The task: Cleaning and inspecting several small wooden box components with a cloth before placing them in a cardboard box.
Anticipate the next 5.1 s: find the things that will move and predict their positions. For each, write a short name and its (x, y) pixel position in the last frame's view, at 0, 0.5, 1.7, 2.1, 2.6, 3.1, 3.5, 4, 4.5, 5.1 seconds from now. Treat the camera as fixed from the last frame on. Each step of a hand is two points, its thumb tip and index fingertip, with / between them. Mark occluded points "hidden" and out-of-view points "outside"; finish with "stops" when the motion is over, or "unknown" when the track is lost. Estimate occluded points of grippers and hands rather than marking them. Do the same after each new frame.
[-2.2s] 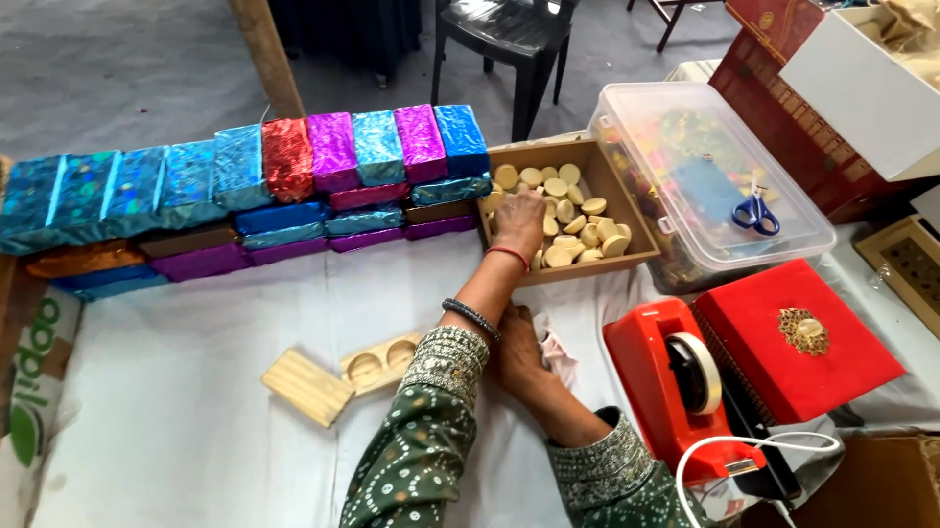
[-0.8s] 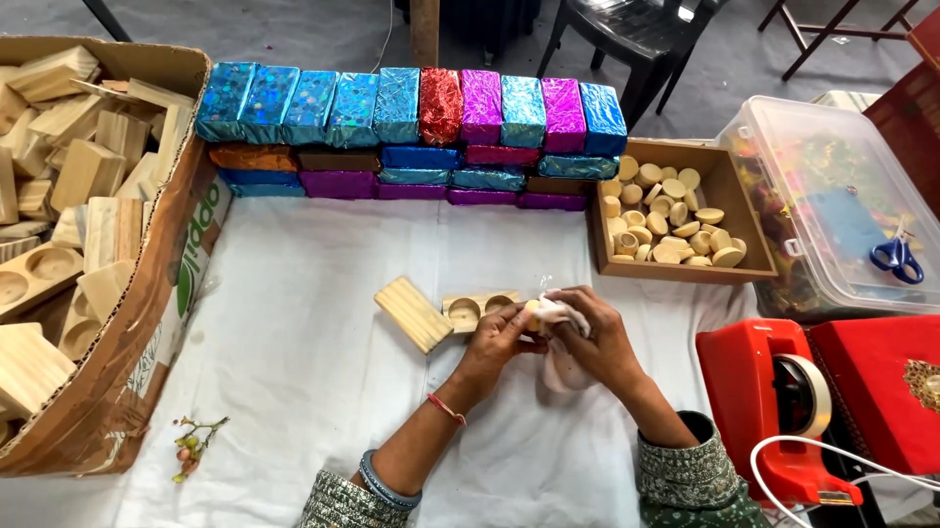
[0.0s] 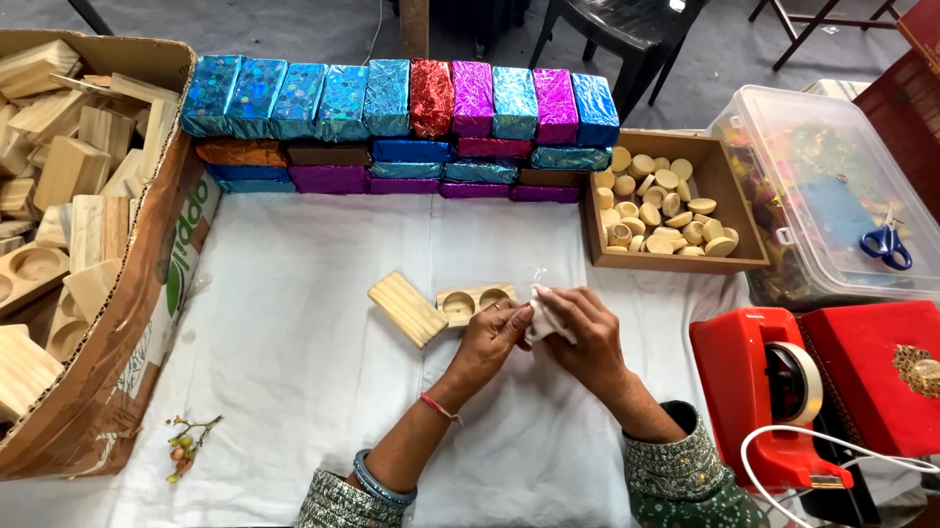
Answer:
pale pinkish-white cloth: (548, 320) (549, 324) (539, 329) (569, 353) (574, 305) (559, 318) (560, 321) (560, 319) (546, 329) (567, 352)
small round wooden cup: hidden hidden (528, 300) (539, 312) (525, 305) (538, 309) (542, 314) (534, 310) (530, 302) (530, 301)
left hand: (527, 313)/(540, 320) (526, 314)/(543, 322) (519, 304)/(537, 290) (539, 328)/(547, 293) (518, 306)/(538, 296) (541, 328)/(545, 302) (537, 324)/(551, 312) (530, 315)/(543, 300) (528, 315)/(534, 289) (527, 310)/(535, 284)
right hand: (541, 327)/(538, 289) (550, 329)/(544, 298) (540, 337)/(537, 299) (568, 320)/(547, 305) (576, 313)/(569, 283) (547, 325)/(545, 292) (553, 324)/(551, 290) (560, 321)/(556, 288) (546, 335)/(538, 298) (579, 324)/(563, 310)

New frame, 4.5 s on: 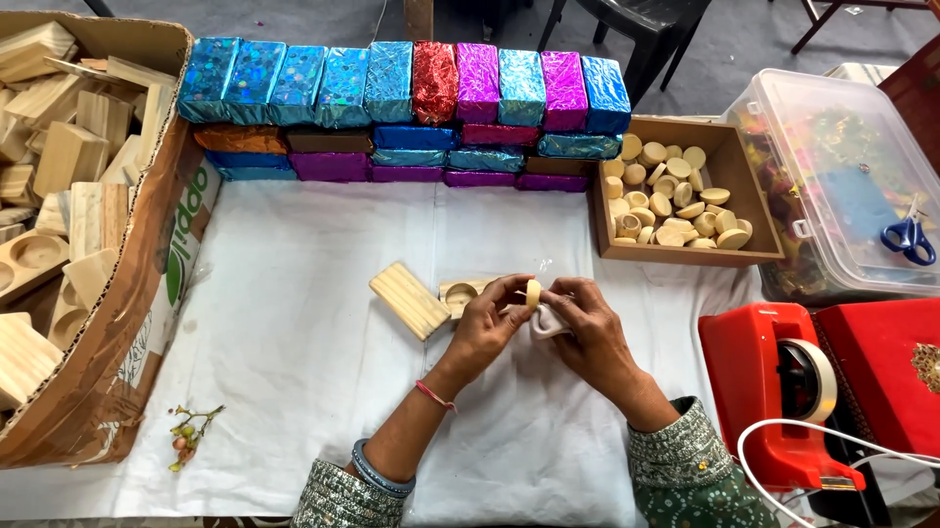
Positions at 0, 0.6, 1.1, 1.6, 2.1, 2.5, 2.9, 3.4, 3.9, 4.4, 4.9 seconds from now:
pale pinkish-white cloth: (549, 321) (570, 344) (555, 318) (560, 309) (559, 320) (541, 329) (551, 317) (562, 319) (576, 311) (560, 320) (550, 330)
left hand: (531, 307)/(537, 280) (530, 302)/(539, 275) (521, 296)/(537, 294) (524, 299)/(528, 278) (528, 302)/(538, 277) (509, 288)/(527, 271) (533, 304)/(546, 290) (525, 297)/(539, 279) (512, 287)/(540, 290) (533, 309)/(534, 269) (531, 307)/(542, 283)
right hand: (549, 328)/(541, 290) (583, 316)/(567, 302) (552, 320)/(544, 292) (555, 309)/(551, 276) (544, 313)/(546, 293) (546, 338)/(524, 292) (552, 316)/(544, 288) (553, 319)/(552, 289) (569, 308)/(575, 282) (560, 324)/(546, 292) (562, 336)/(539, 305)

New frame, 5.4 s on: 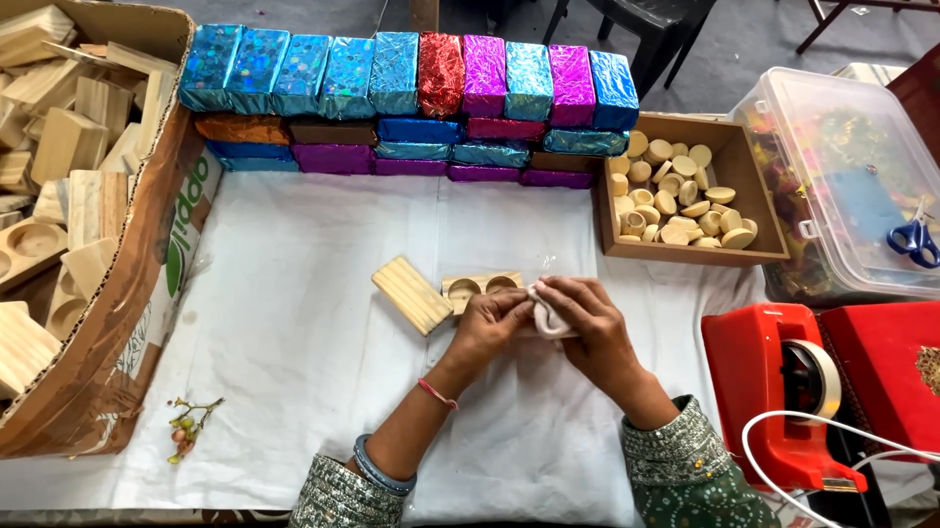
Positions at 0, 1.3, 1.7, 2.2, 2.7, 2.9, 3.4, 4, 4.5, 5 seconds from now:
pale pinkish-white cloth: (549, 315) (553, 304) (550, 307) (554, 310) (565, 330) (567, 329) (567, 317) (567, 275) (537, 300) (559, 313)
small round wooden cup: hidden (470, 260) (466, 296) (461, 297) stops
small round wooden cup: hidden hidden hidden hidden hidden hidden (560, 263) (497, 323) (525, 304) (541, 307)
left hand: (531, 301)/(547, 297) (476, 265)/(467, 239) (460, 293)/(462, 277) (511, 275)/(512, 246) (659, 212)/(658, 205) (660, 208)/(658, 200) (540, 258)/(550, 252) (489, 303)/(506, 288) (509, 286)/(535, 276) (531, 303)/(549, 311)
right hand: (552, 315)/(544, 278) (580, 300)/(581, 268) (577, 295)/(578, 267) (570, 307)/(574, 274) (572, 320)/(579, 278) (574, 320)/(577, 285) (596, 281)/(606, 244) (588, 291)/(575, 259) (536, 318)/(537, 295) (553, 311)/(547, 284)

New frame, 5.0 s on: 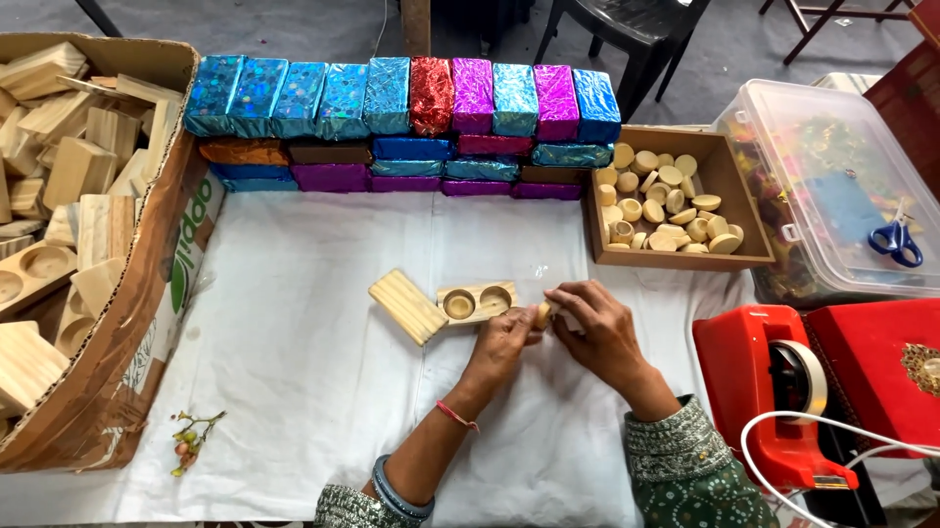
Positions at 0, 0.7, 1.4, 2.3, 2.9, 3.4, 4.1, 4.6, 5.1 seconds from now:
pale pinkish-white cloth: (558, 317) (551, 315) (554, 311) (556, 314) (547, 318) (554, 319) (550, 323) (548, 333) (547, 335)
small round wooden cup: (542, 314) (535, 318) (542, 312) (544, 314) (539, 320) (537, 316) (536, 307) (534, 303) (522, 307)
left hand: (532, 310)/(550, 317) (530, 311)/(542, 331) (533, 321)/(545, 299) (533, 316)/(549, 301) (533, 316)/(551, 317) (530, 315)/(543, 299) (538, 323)/(543, 290) (532, 317)/(538, 286) (516, 306)/(530, 288)

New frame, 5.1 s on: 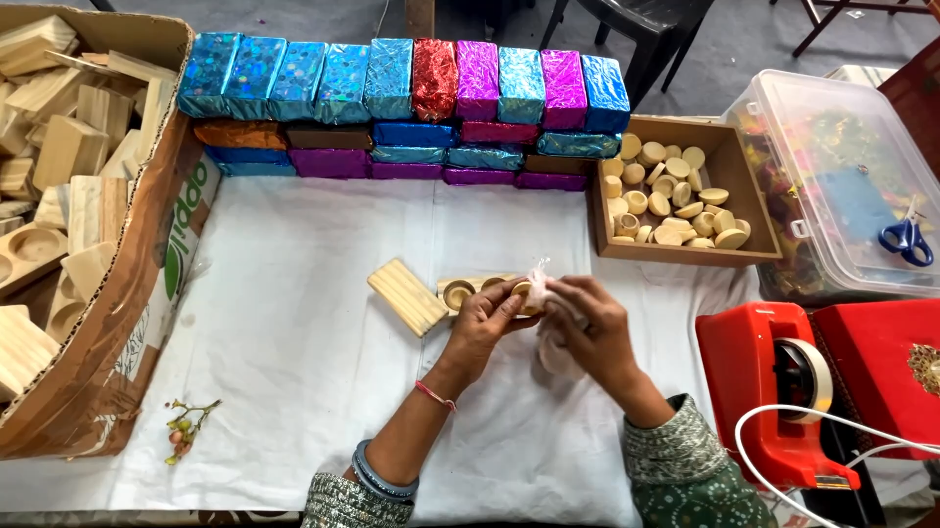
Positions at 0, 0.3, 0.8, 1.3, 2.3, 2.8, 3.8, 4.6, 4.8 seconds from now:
pale pinkish-white cloth: (549, 326) (545, 330) (550, 339) (553, 349) (580, 367) (555, 345) (545, 357) (562, 344) (547, 352)
small round wooden cup: (524, 296) (529, 300) (537, 307) (536, 303) (541, 307) (528, 291) (532, 296) (524, 295) (522, 298)
left hand: (518, 295)/(532, 277) (538, 320)/(539, 324) (524, 299)/(539, 307) (530, 305)/(539, 279) (542, 321)/(549, 290) (518, 296)/(529, 273) (520, 297)/(516, 292) (510, 287)/(526, 271) (528, 301)/(549, 293)
right hand: (553, 301)/(551, 280) (547, 306)/(544, 286) (551, 304)/(550, 283) (548, 302)/(544, 290) (562, 311)/(550, 306) (549, 301)/(551, 281) (542, 307)/(539, 302) (560, 295)/(559, 273) (540, 307)/(536, 279)

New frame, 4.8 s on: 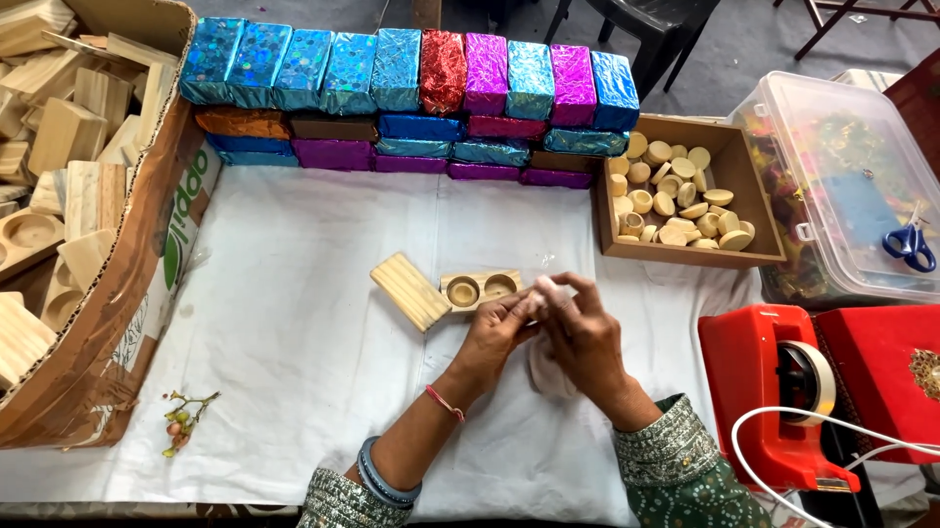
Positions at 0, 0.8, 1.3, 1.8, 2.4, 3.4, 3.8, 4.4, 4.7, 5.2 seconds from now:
pale pinkish-white cloth: (548, 352) (550, 357) (549, 359) (555, 366) (563, 353) (579, 346) (582, 348) (550, 348) stops
small round wooden cup: (524, 297) (518, 308) (541, 296) (528, 310) (550, 297) (498, 268) (505, 286) (491, 291) stops
left hand: (529, 300)/(550, 292) (507, 284)/(530, 274) (529, 302)/(546, 279) (517, 292)/(539, 300) (542, 306)/(555, 289) (490, 266)/(486, 264) (500, 282)/(491, 283) (400, 257)/(388, 236) (402, 259)/(378, 237) (400, 257)/(352, 244)
right hand: (543, 307)/(539, 278) (544, 316)/(541, 293) (546, 313)/(550, 297) (538, 327)/(530, 311) (556, 306)/(554, 279) (574, 283)/(574, 269) (569, 285)/(568, 275) (555, 292)/(555, 255) (509, 301)/(491, 274) (502, 319)/(504, 258)

